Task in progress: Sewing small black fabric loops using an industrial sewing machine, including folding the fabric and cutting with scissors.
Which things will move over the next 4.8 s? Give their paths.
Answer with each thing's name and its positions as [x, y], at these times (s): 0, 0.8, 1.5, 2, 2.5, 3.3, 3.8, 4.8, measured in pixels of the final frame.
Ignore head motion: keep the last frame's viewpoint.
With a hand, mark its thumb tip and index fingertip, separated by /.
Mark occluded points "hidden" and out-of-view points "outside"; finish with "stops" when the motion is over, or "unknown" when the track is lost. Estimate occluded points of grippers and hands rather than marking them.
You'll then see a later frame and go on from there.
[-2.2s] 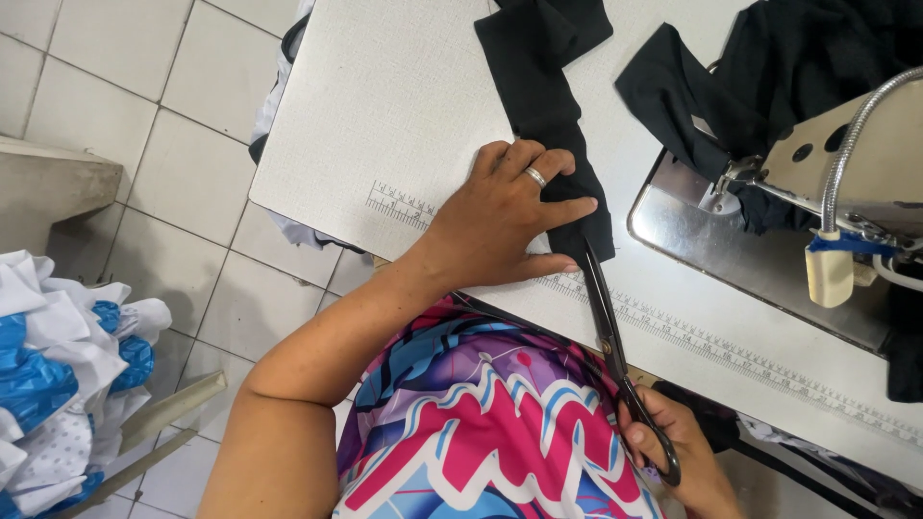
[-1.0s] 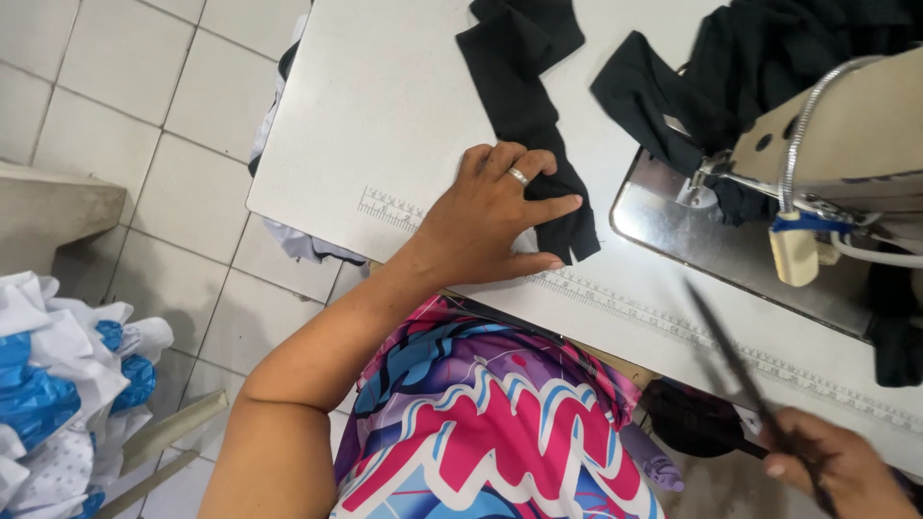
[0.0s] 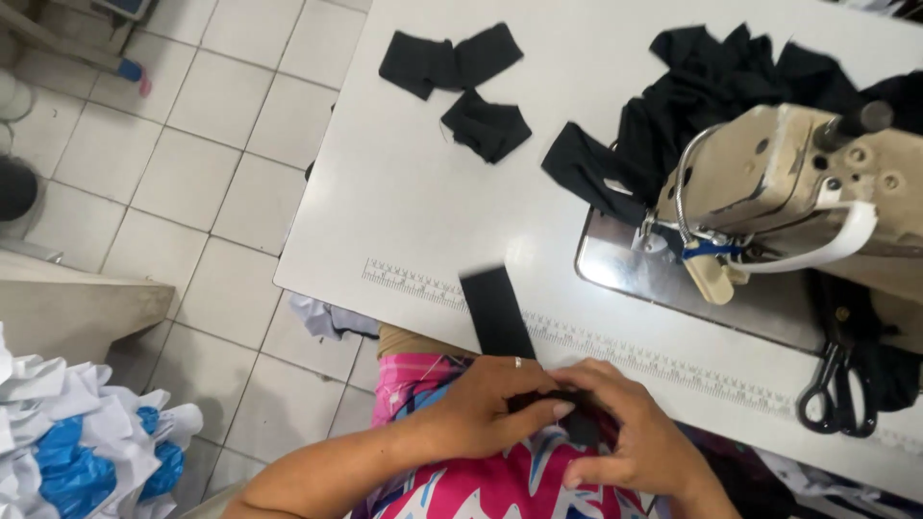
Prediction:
black fabric loop: [516, 346] [610, 376] [532, 395] [549, 370] [569, 376] [549, 347] [548, 356] [572, 366]
left hand: [564, 406]/[561, 409] [581, 397]/[566, 394] [524, 386]/[530, 389] [556, 368]/[572, 356] [556, 368]/[562, 366] [546, 352]/[556, 347] [551, 359]/[558, 354] [521, 431]/[548, 338]
right hand: [560, 480]/[547, 375] [608, 392]/[622, 378] unknown

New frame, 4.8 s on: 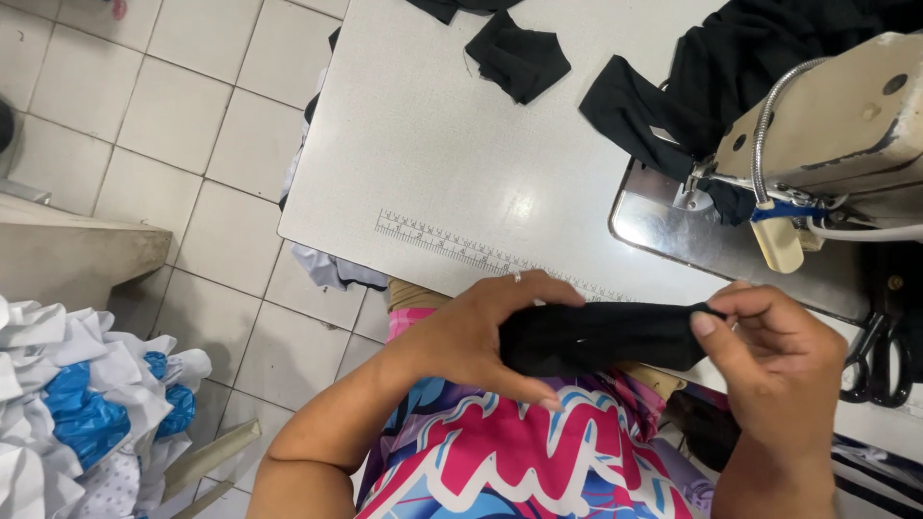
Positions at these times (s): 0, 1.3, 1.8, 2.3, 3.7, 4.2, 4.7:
black fabric loop: [603, 336] [615, 270] [621, 255] [620, 236] [647, 183] stops
left hand: [551, 407]/[582, 307] [679, 174]/[671, 173] [692, 147]/[698, 139] [697, 131]/[711, 107] [630, 209]/[674, 206] [657, 195]/[675, 189] [657, 193]/[679, 182]
right hand: [699, 316]/[710, 313] [685, 298]/[691, 279] [669, 282]/[681, 268] [664, 240]/[676, 238] [666, 253]/[687, 212] [659, 246]/[710, 195] [658, 248]/[709, 198]

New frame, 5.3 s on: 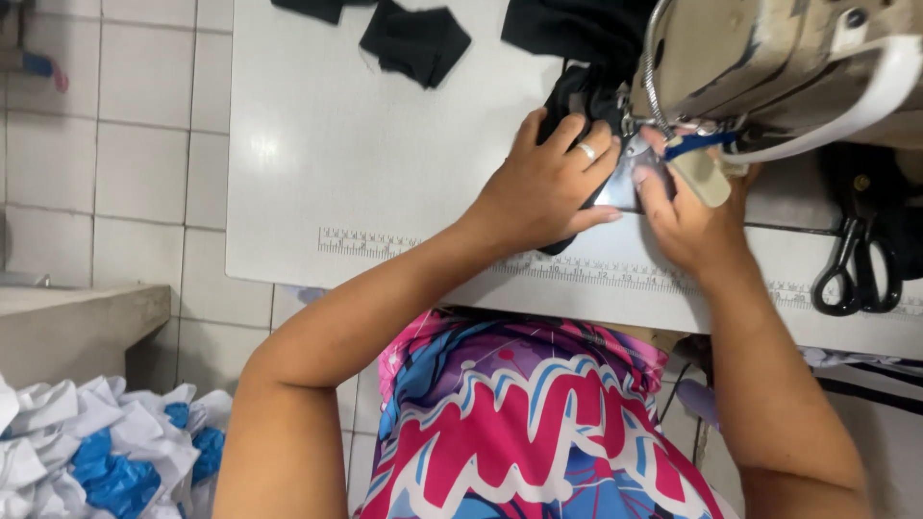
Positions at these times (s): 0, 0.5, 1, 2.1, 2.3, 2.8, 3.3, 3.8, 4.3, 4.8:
black fabric loop: [574, 144] [580, 153] [561, 174] [592, 189] [593, 188] [590, 207] [593, 184] [584, 172] [545, 108] [533, 108]
black fabric loop: [415, 43] [415, 43] [415, 43] [415, 43] [415, 43] [415, 43] [415, 43] [415, 43] [415, 43] [400, 56]
left hand: [618, 217]/[609, 143] [623, 236]/[597, 155] [574, 257]/[557, 239] [583, 296]/[588, 290] [595, 298]/[597, 280] [605, 229]/[614, 154] [616, 186]/[620, 111] [620, 164]/[623, 102] [499, 97]/[520, 52] [433, 112]/[430, 123]
right hand: [642, 169]/[647, 133] [663, 152]/[662, 132] [650, 211]/[644, 202] [597, 295]/[585, 273] [596, 295]/[585, 275] [597, 291]/[599, 274] [623, 248]/[613, 222] [712, 51]/[669, 45] [663, 141]/[681, 78] [590, 262]/[586, 240]

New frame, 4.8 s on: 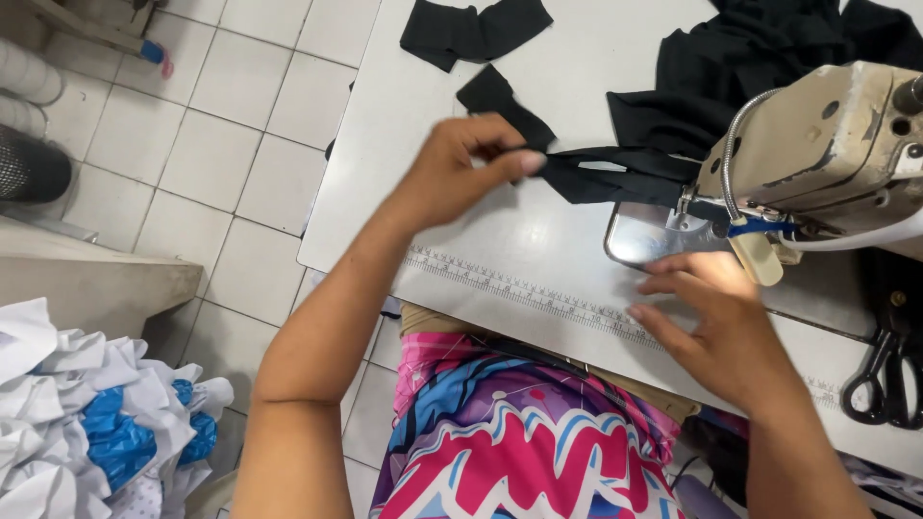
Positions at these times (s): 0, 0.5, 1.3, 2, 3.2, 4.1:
black fabric loop: [505, 112] [566, 278] [583, 276] [580, 295] [626, 345] [594, 336]
left hand: [538, 161]/[530, 169] [556, 234]/[584, 257] [616, 302]/[602, 290] [601, 298]/[609, 305] [619, 333]/[620, 338] [628, 373]/[624, 323]
right hand: [637, 316]/[635, 297] [603, 260]/[599, 241] [614, 256]/[603, 283] [622, 321]/[623, 312] [632, 365]/[631, 362] [628, 337]/[644, 330]

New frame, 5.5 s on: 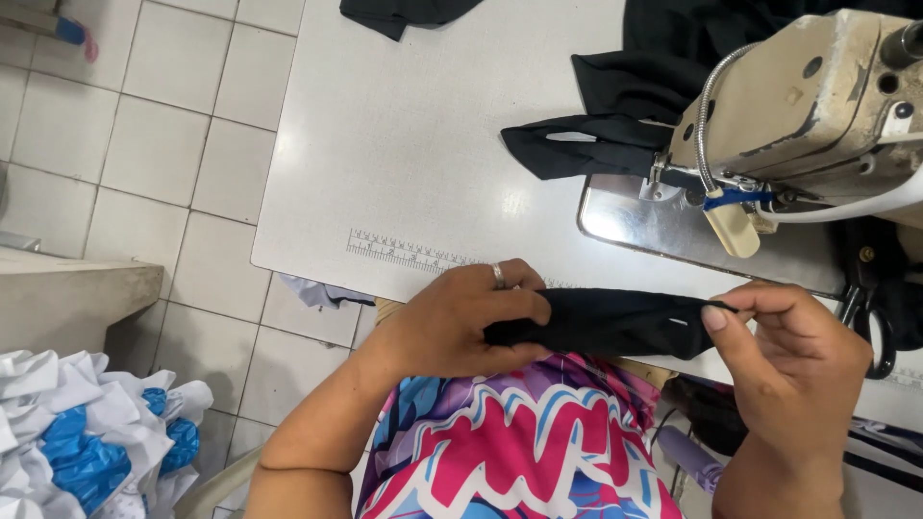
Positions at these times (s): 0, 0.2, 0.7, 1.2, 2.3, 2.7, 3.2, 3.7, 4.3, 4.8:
black fabric loop: [606, 321] [619, 314] [621, 308] [613, 257] [602, 216] [607, 201] [614, 189] [614, 185] [614, 168] [617, 155]
left hand: [545, 353]/[542, 326] [551, 320]/[541, 318] [562, 282]/[546, 286] [619, 170]/[623, 168] [651, 97]/[648, 93] [607, 251]/[632, 227] [591, 237]/[622, 236] [600, 229]/[625, 225] [607, 205]/[631, 203] [617, 190]/[635, 187]
right hand: [712, 310]/[727, 301] [719, 304]/[732, 297] [717, 304]/[726, 294] [684, 297]/[693, 290] [634, 241]/[640, 241] [630, 232]/[646, 228] [639, 254]/[644, 233] [639, 255]/[649, 232] [637, 239]/[659, 205] [634, 239]/[668, 188]

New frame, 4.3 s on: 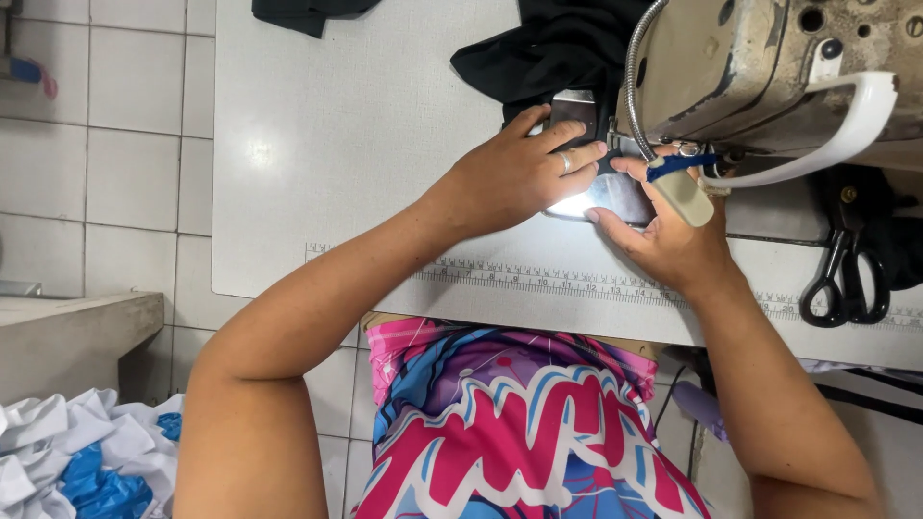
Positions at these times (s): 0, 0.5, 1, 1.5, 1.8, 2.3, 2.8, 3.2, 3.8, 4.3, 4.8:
black fabric loop: [565, 137] [565, 123] [563, 119] [565, 118] [565, 117] [566, 118] [561, 130] [554, 180] [565, 184] [566, 185] [564, 200]
left hand: [562, 178]/[587, 173] [570, 161]/[590, 155] [565, 158]/[591, 149] [562, 156]/[591, 149] [563, 156]/[591, 149] [567, 158]/[592, 149] [521, 145]/[534, 140] [546, 270]/[531, 288] [567, 289]/[555, 287] [582, 307]/[566, 284] [593, 217]/[598, 169]
right hand: [601, 209]/[618, 171] [596, 210]/[625, 151] [594, 209]/[627, 148] [596, 210]/[625, 157] [597, 212]/[626, 156] [596, 212]/[625, 158] [596, 211]/[620, 159] [585, 226]/[611, 195] [590, 272]/[585, 261] [586, 283]/[580, 270] [589, 272]/[591, 253]

